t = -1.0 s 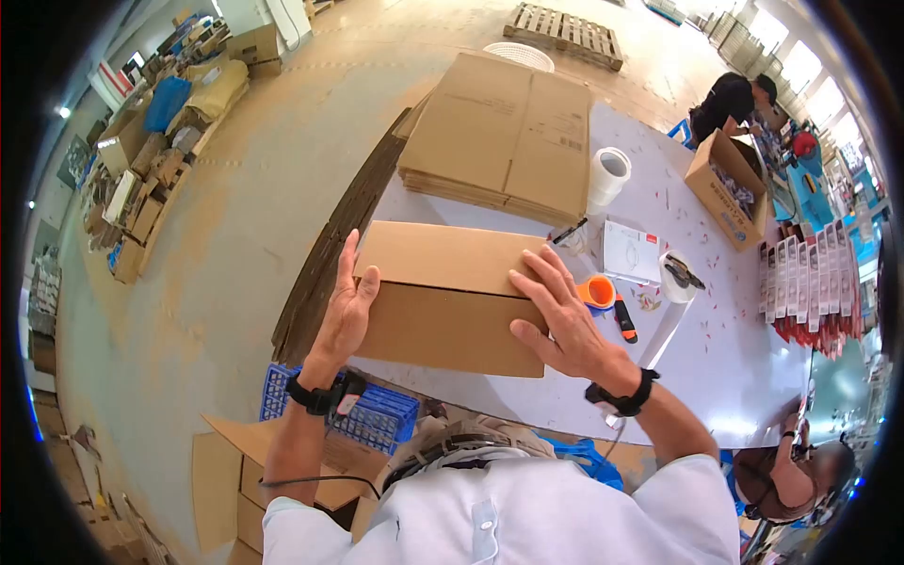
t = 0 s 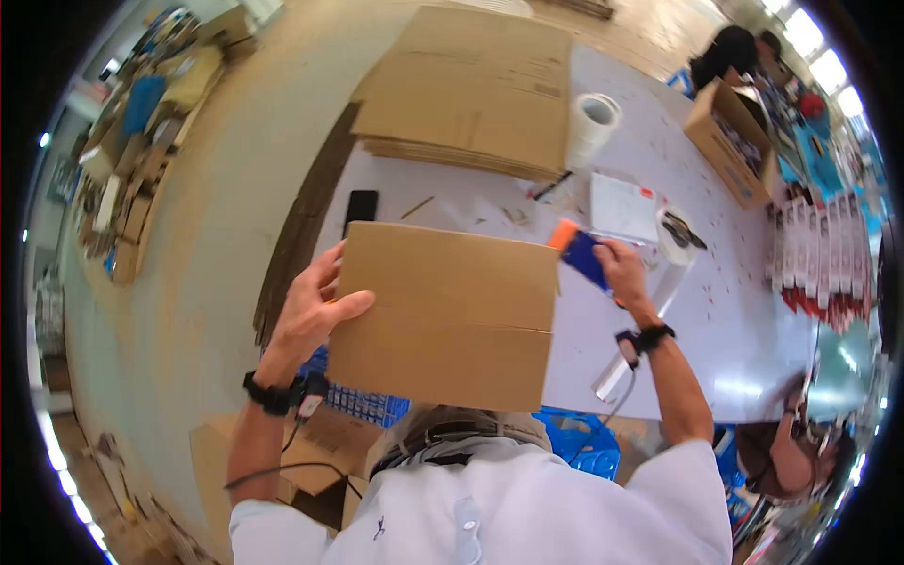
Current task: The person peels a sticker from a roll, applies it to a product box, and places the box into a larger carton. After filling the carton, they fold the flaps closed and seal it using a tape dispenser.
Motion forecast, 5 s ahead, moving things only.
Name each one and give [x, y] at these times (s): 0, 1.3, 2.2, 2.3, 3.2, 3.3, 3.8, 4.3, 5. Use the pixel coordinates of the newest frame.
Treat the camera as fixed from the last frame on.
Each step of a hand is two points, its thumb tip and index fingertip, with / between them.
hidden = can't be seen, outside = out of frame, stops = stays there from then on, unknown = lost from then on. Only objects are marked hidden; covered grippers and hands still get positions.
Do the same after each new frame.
blue and orange tape dispenser: [583, 254] [434, 325] [467, 323] [463, 327] [386, 323] [377, 324] [356, 320] [371, 313] [379, 312]
left hand: [369, 297]/[355, 241] [358, 308]/[386, 306] [315, 314]/[345, 303] [363, 321]/[390, 312] [324, 297]/[334, 299] [318, 297]/[328, 299] [307, 292]/[317, 295] [302, 286]/[308, 290] [310, 338]/[316, 296]
right hand: [598, 249]/[598, 242] [485, 356]/[428, 304] [504, 358]/[458, 307] [503, 360]/[453, 313] [431, 378]/[372, 309] [419, 376]/[358, 309] [382, 373]/[329, 311] [407, 363]/[363, 297] [418, 358]/[372, 296]

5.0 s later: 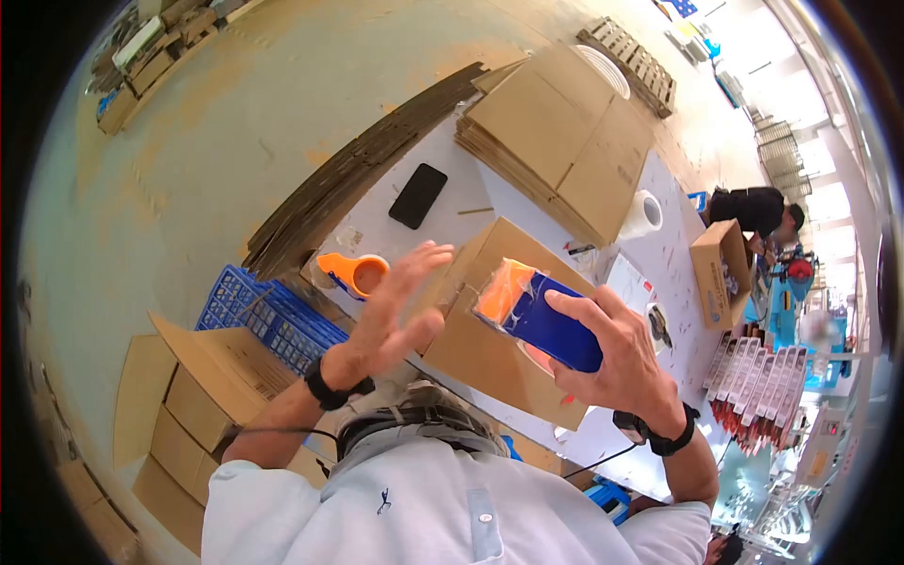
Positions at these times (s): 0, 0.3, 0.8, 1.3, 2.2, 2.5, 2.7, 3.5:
small brown cardboard box: [506, 322] [506, 322] [538, 338] [587, 355] [557, 327] [531, 332] [531, 332] [503, 341]
blue and orange tape dispenser: [541, 315] [547, 320] [613, 363] [636, 393] [628, 350] [604, 315] [595, 293] hidden
left hand: [438, 309]/[446, 266] [429, 308]/[431, 272] [467, 348]/[509, 248] [590, 413]/[645, 349] [579, 438]/[576, 400] [615, 407]/[638, 371] [537, 343]/[539, 256] [479, 348]/[478, 260]
right hand: [556, 364]/[554, 302] [562, 360]/[556, 296] [616, 399]/[612, 352] [635, 418]/[642, 384] [607, 370]/[605, 348] [596, 323]/[597, 309] [589, 309]/[591, 290] [527, 334]/[527, 266]

